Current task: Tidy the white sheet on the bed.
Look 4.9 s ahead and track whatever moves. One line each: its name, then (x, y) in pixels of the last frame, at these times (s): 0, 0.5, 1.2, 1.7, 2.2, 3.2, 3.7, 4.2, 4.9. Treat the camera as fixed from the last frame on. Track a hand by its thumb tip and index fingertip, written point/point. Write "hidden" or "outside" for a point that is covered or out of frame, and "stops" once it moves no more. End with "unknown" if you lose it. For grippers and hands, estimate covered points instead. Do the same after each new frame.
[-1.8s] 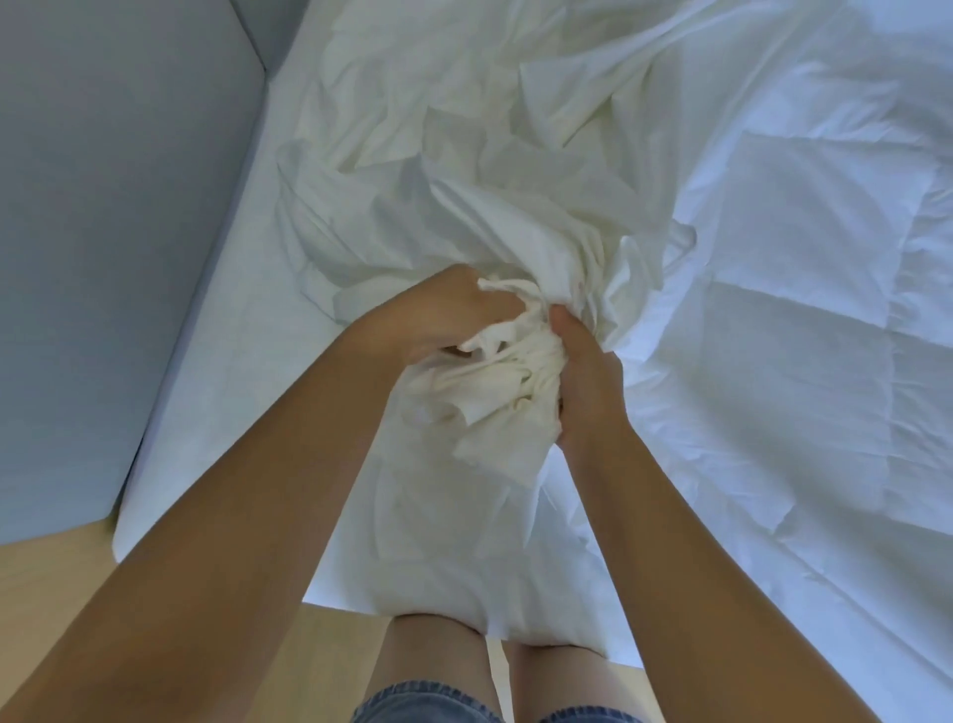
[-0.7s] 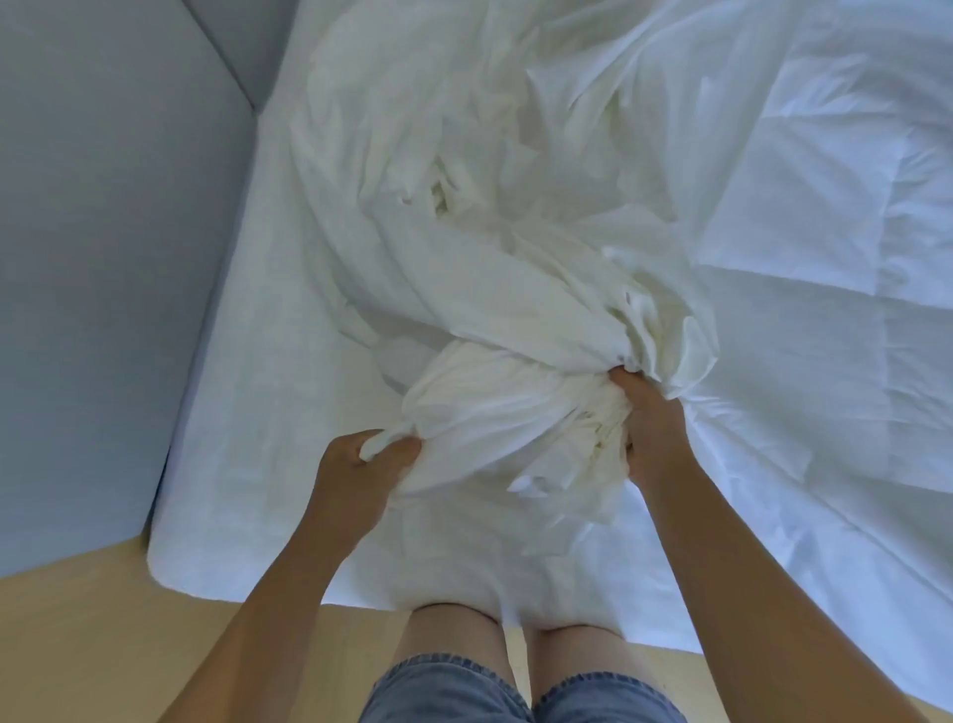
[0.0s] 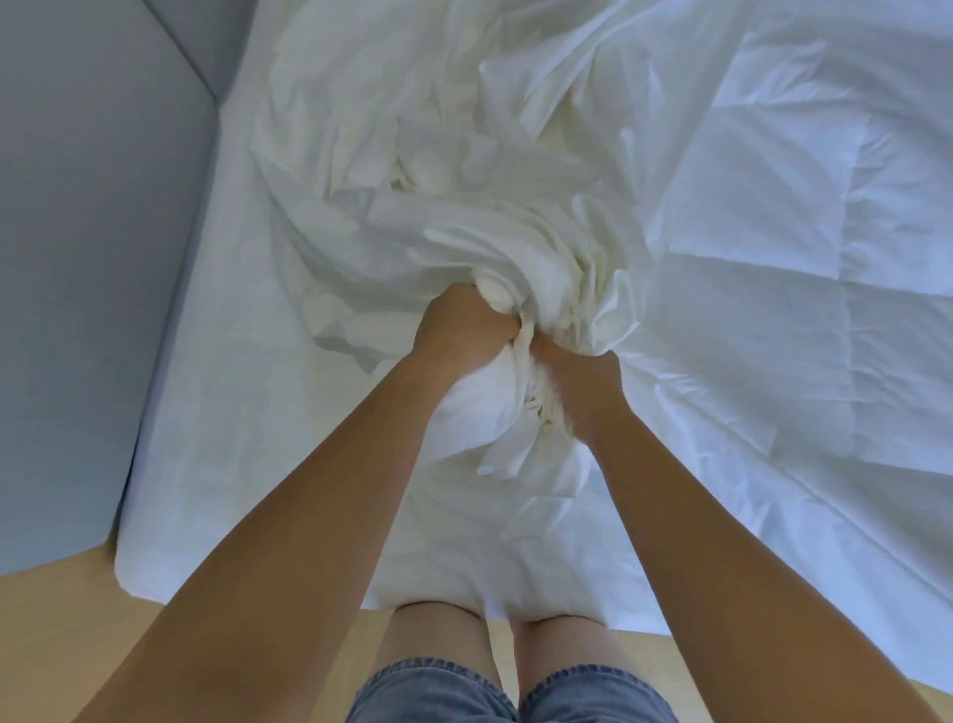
white sheet (duvet cover): (476, 224) (467, 304) (528, 196) (610, 153) (679, 139) (670, 160) (665, 141) (654, 150) (683, 149)
left hand: (526, 321)/(505, 327) (421, 500)/(387, 469) (523, 273)/(514, 274) (674, 231)/(626, 229) (704, 186)/(633, 177) (668, 206)/(654, 244) (786, 147)/(744, 176) (709, 203)/(731, 196) (703, 182)/(709, 234)
right hand: (526, 328)/(541, 324) (542, 406)/(549, 378) (581, 246)/(569, 268) (703, 273)/(639, 268) (762, 250)/(795, 263) (715, 248)/(759, 255) unknown

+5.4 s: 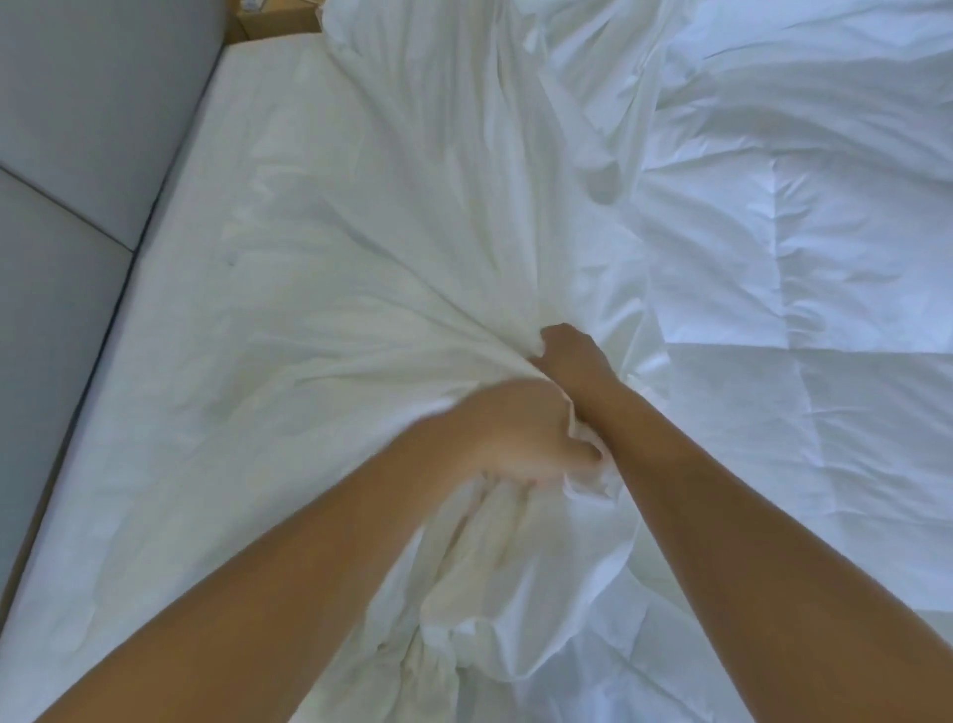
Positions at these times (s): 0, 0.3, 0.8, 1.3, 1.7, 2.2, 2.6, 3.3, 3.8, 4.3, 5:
white sheet (duvet cover): (447, 313) (457, 255) (437, 288) (419, 321) (429, 386) (398, 393) (384, 421) (327, 456) (348, 464) (333, 475) (332, 479)
left hand: (594, 453)/(560, 477) (512, 279)/(481, 328) (606, 236)/(611, 252) (406, 413)/(370, 352) (379, 485)/(332, 379) (381, 579)/(368, 432) (335, 561)/(324, 428) (233, 502)/(226, 469) (239, 513)/(216, 482) (247, 495)/(195, 481) (247, 531)/(292, 541)
right hand: (526, 355)/(535, 353) (636, 357)/(644, 372) (662, 377)/(670, 403) (438, 472)/(460, 395) (562, 524)/(655, 514) (388, 496)/(431, 473) (385, 540)/(391, 530) (342, 557)/(326, 552) (335, 636)/(339, 608) (330, 594)/(324, 597) (340, 593)/(328, 595)

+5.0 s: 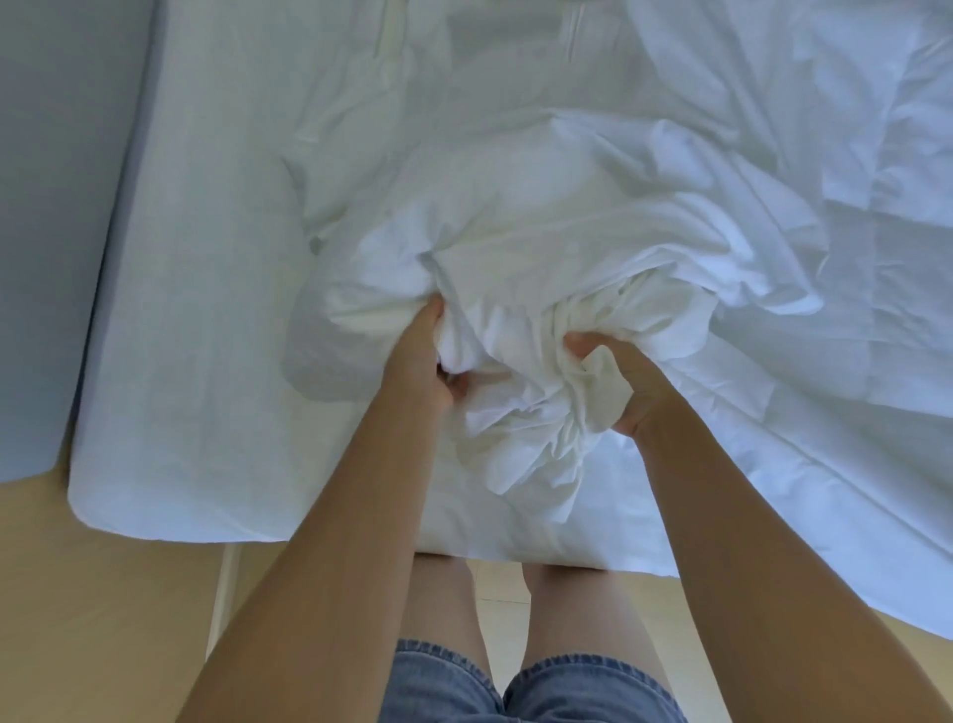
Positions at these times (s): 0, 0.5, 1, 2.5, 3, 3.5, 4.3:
white sheet (duvet cover): (551, 239) (547, 180) (551, 164) (794, 363) (782, 409) outside outside
white quilt: (856, 343) (856, 343) (856, 343) outside outside outside outside
left hand: (453, 281)/(460, 310) (491, 250)/(493, 262) (457, 203)/(456, 227) (517, 442)/(534, 427) (478, 559)/(411, 535) outside outside
right hand: (557, 338)/(551, 336) (528, 317)/(536, 322) (540, 306)/(549, 309) (776, 532)/(776, 532) outside/(915, 591) outside outside

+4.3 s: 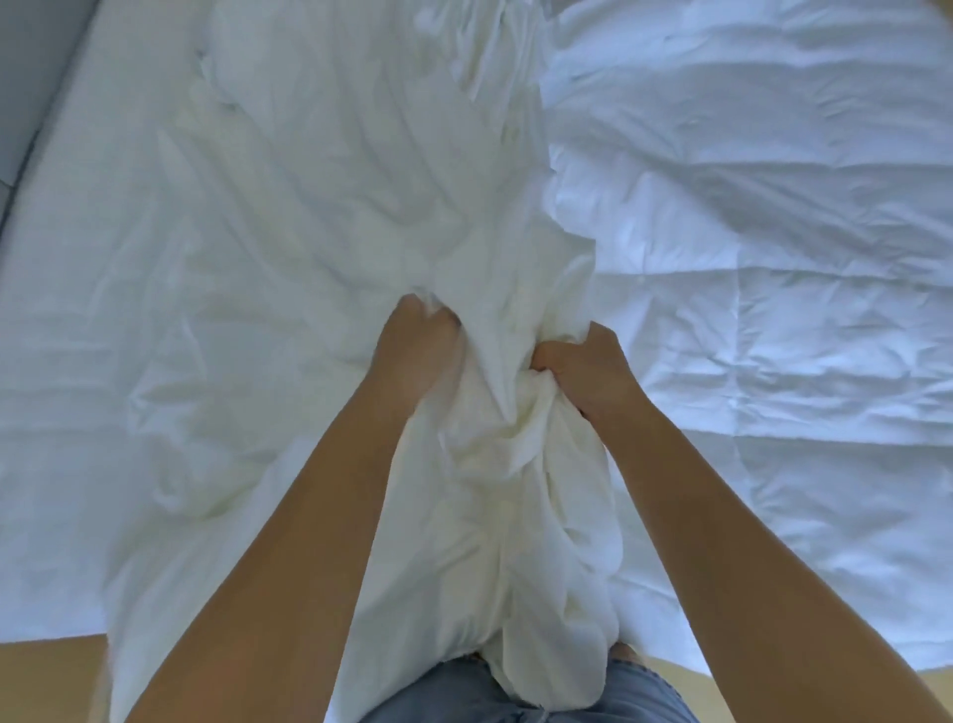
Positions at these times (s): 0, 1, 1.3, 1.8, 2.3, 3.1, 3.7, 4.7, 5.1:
white sheet (duvet cover): (387, 298) (482, 346) (459, 343) (383, 328) (392, 336) (316, 414) (179, 444) (277, 416) (301, 393)
left hand: (466, 300)/(450, 312) (492, 378)/(439, 337) (444, 366)/(450, 394) (400, 356)/(365, 360) (443, 334)/(428, 355) (277, 592)/(261, 606) outside (206, 479)/(230, 471) (220, 473)/(221, 483)
right hand: (533, 355)/(530, 331) (673, 369)/(672, 370) (566, 353)/(589, 326) (560, 250)/(567, 286) (517, 318)/(512, 320) (337, 475)/(401, 489) (190, 463)/(187, 477) (258, 505)/(242, 530) (262, 479)/(280, 502)

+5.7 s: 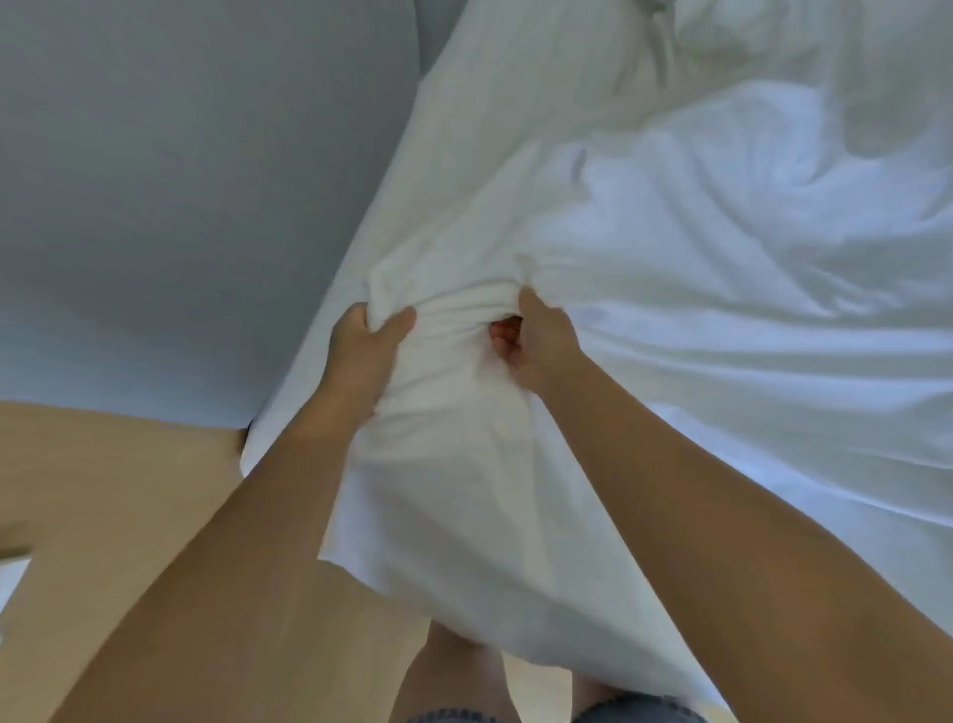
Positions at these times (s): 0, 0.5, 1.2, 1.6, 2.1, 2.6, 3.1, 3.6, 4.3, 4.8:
white sheet (duvet cover): (625, 298) (557, 388) (567, 354) (661, 364) (762, 430) (786, 506) (823, 561) (808, 566) (942, 592) outside
left hand: (417, 304)/(408, 309) (435, 474)/(426, 456) (405, 384)/(364, 365) (603, 436)/(572, 408) (912, 668)/(841, 567) (866, 646)/(844, 638) (886, 645)/(864, 672) (810, 664)/(752, 668) (769, 612)/(781, 629) outside
right hand: (520, 292)/(504, 308) (410, 411)/(436, 444) (435, 403)/(450, 388) (663, 452)/(670, 427) outside (938, 688)/(899, 649) outside/(936, 690) outside/(881, 719) outside outside

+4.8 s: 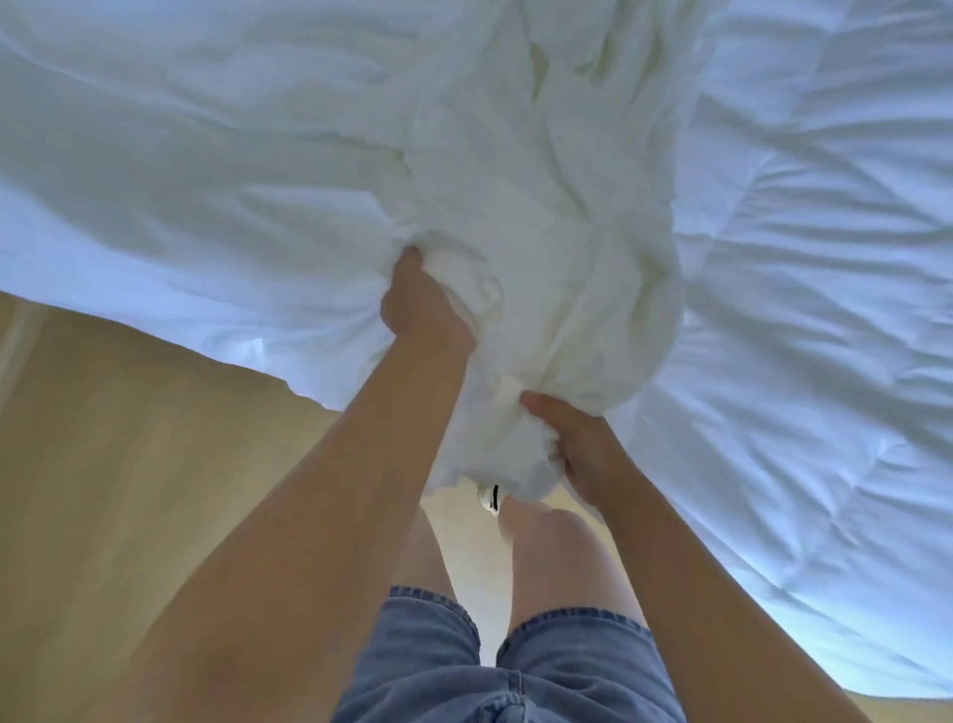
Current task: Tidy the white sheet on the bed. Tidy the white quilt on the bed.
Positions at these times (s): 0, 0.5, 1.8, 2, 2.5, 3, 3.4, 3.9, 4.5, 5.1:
white sheet (duvet cover): (417, 194) (572, 299) (694, 307) (779, 275) (768, 322) (496, 241) (496, 241) (496, 241) hidden hidden
left hand: (429, 252)/(441, 266) (411, 426)/(409, 437) (584, 461)/(586, 480) (599, 466)/(605, 490) (913, 640)/(850, 617) outside outside outside outside outside
right hand: (520, 399)/(510, 380) (828, 469)/(830, 444) outside/(926, 459) outside outside outside outside outside outside outside

